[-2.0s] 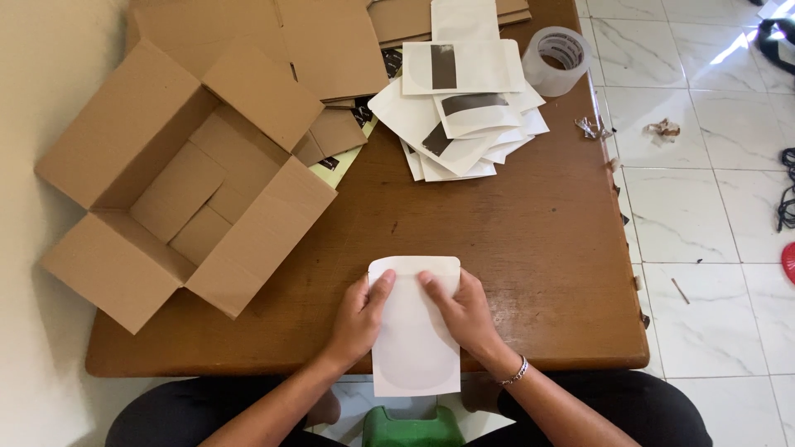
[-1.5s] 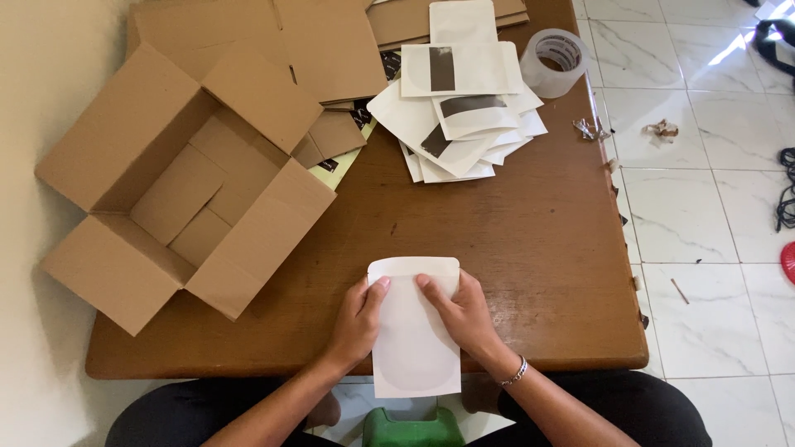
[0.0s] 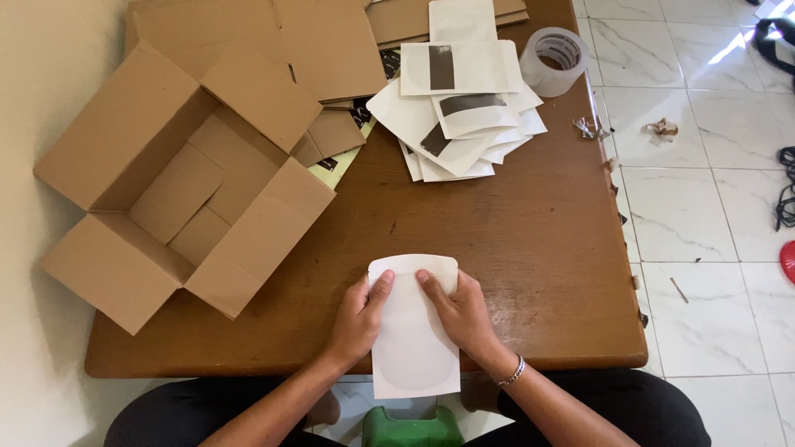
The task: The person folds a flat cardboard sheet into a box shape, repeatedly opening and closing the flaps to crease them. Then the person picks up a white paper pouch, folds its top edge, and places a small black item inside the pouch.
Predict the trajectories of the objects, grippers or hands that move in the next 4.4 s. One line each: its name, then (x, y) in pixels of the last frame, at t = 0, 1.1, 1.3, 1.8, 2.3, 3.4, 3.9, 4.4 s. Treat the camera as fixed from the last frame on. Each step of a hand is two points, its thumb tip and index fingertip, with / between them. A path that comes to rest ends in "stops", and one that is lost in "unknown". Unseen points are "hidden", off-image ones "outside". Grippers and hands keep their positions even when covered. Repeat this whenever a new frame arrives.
left hand: (395, 268)/(399, 301) (395, 277)/(394, 307) (406, 273)/(396, 304) (404, 273)/(397, 300) (375, 277)/(383, 302) (412, 283)/(397, 302) (380, 277)/(379, 305) (395, 277)/(377, 307)
right hand: (414, 271)/(427, 295) (420, 271)/(433, 295) (435, 270)/(437, 298) (436, 270)/(433, 296) (451, 277)/(441, 299) (405, 279)/(425, 293) (448, 269)/(444, 293) (422, 273)/(432, 298)

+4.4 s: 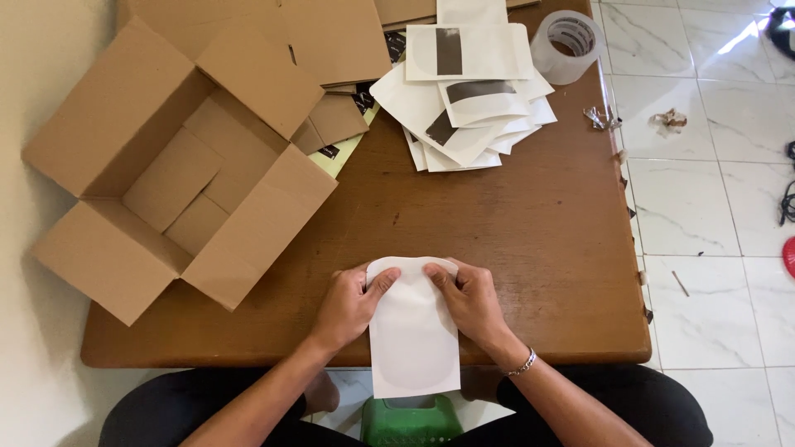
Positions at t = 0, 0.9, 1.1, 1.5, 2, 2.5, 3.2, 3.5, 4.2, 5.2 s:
white paper pouch with dark window: (414, 327) (401, 292) (366, 297) (319, 329) (404, 213) (416, 230) (428, 246) (430, 249) (429, 250) (416, 239)
left hand: (398, 270)/(380, 301) (377, 247)/(368, 235) (335, 227)/(351, 238) (339, 236)/(353, 273) (314, 230)/(387, 225) (388, 265)/(381, 295) (388, 259)/(381, 305) (403, 272)/(387, 306) (398, 266)/(407, 290) (392, 268)/(390, 290)
right hand: (426, 267)/(436, 291) (448, 255)/(438, 261) (455, 254)/(423, 265) (389, 353)/(381, 278) (435, 271)/(433, 261) (434, 271)/(434, 288) (421, 271)/(429, 284) (443, 260)/(441, 290) (445, 261)/(439, 290) (405, 283)/(423, 288)

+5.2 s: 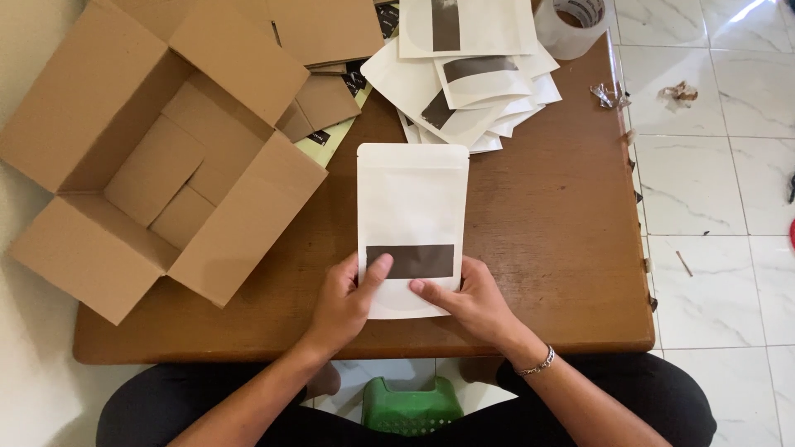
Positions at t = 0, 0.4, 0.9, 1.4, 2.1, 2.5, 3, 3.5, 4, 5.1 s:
white paper pouch with dark window: (411, 231) (414, 234) (419, 242) (421, 243) (411, 241) (437, 260) (409, 293) (416, 310) (422, 306) (417, 311)
left hand: (387, 261)/(385, 283) (389, 263)/(383, 299) (408, 275)/(406, 287) (407, 264)/(403, 291) (404, 270)/(392, 299) (416, 284)/(403, 311) (401, 253)/(394, 264) (412, 267)/(395, 278) (408, 255)/(399, 277) (390, 259)/(392, 283)
right hand: (400, 278)/(419, 282) (429, 255)/(434, 267) (432, 261)/(432, 268) (421, 268)/(429, 270) (412, 278)/(423, 270) (476, 220)/(474, 228) (414, 256)/(424, 254) (412, 269)/(429, 274) (426, 255)/(438, 274) (441, 252)/(441, 278)

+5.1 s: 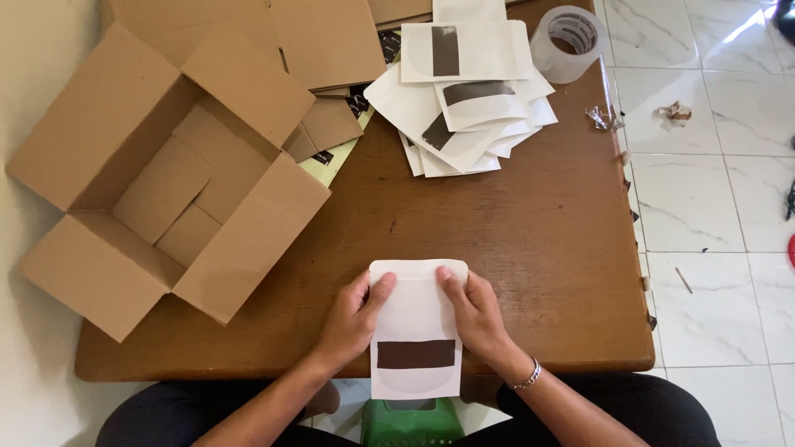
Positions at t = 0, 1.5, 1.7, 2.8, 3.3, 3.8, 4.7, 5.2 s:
left hand: (391, 278)/(393, 302) (384, 271)/(388, 271) (385, 270)/(390, 270) (403, 281)/(398, 290) (407, 284)/(404, 297) (403, 278)/(400, 297) (398, 272)/(396, 290) (395, 272)/(394, 288)
right hand: (441, 271)/(441, 296) (453, 267)/(447, 280) (453, 268)/(446, 281) (422, 282)/(428, 300) (422, 285)/(428, 293) (438, 274)/(433, 286) (443, 264)/(431, 277) (444, 266)/(436, 277)

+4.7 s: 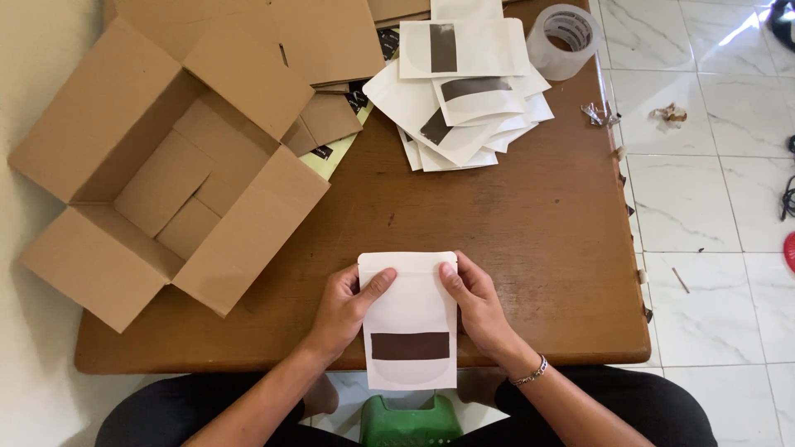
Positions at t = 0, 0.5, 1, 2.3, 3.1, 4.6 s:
white paper pouch with dark window: (409, 320) (408, 321) (404, 313) (401, 303) (403, 307) (404, 282)
small black sticker: (617, 155) (617, 155) (617, 155) (624, 151) (624, 153) (468, 211)
left hand: (398, 268)/(395, 287) (395, 269)/(394, 285) (391, 263)/(387, 275) (367, 250)/(375, 238) (370, 252)/(379, 249) (356, 248)/(360, 238)
right hand: (442, 261)/(430, 275) (443, 263)/(435, 274) (453, 261)/(441, 272) (636, 153)/(630, 151) (635, 153)/(633, 157) (472, 220)/(473, 200)

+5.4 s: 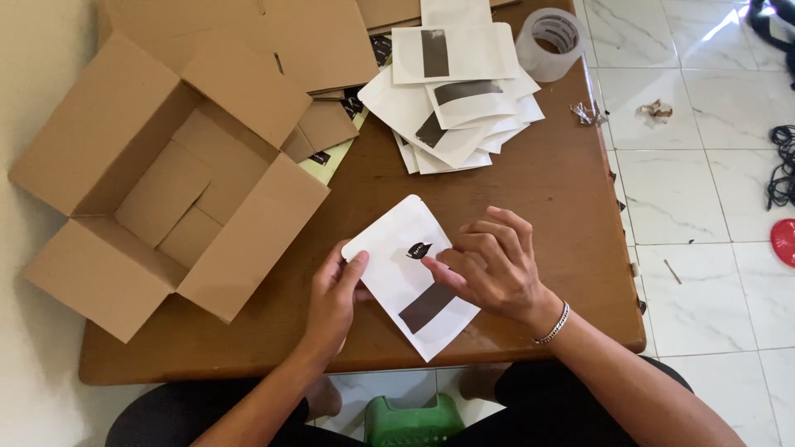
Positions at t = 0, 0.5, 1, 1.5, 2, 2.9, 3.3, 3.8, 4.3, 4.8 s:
left hand: (365, 251)/(369, 238) (381, 265)/(385, 243) (380, 268)/(386, 244) (385, 272)/(388, 247) stops
right hand: (429, 258)/(442, 256) (417, 267)/(428, 266) (418, 262)/(421, 258) stops

